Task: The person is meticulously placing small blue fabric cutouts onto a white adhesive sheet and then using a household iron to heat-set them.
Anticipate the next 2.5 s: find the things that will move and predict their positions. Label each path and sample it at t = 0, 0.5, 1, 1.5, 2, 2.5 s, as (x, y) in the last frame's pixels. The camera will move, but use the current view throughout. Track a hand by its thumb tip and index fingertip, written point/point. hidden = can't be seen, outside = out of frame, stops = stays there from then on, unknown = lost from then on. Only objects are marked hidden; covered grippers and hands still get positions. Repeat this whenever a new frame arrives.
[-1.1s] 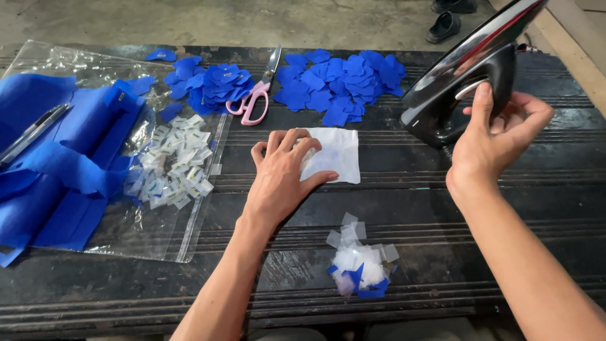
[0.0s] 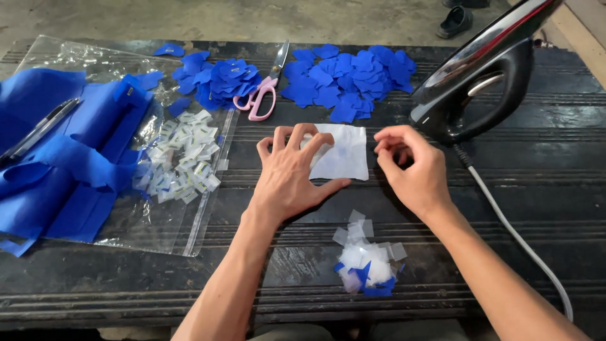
white square sheet: (339, 152) (338, 145) (336, 144) stops
left hand: (347, 185)/(329, 147) (340, 167)/(327, 153) (349, 176)/(328, 154) (331, 153)/(330, 153) stops
right hand: (381, 152)/(376, 138) (372, 150)/(366, 142) (358, 170)/(352, 162) (361, 166)/(346, 153) (365, 162)/(344, 153) (360, 172)/(344, 161)

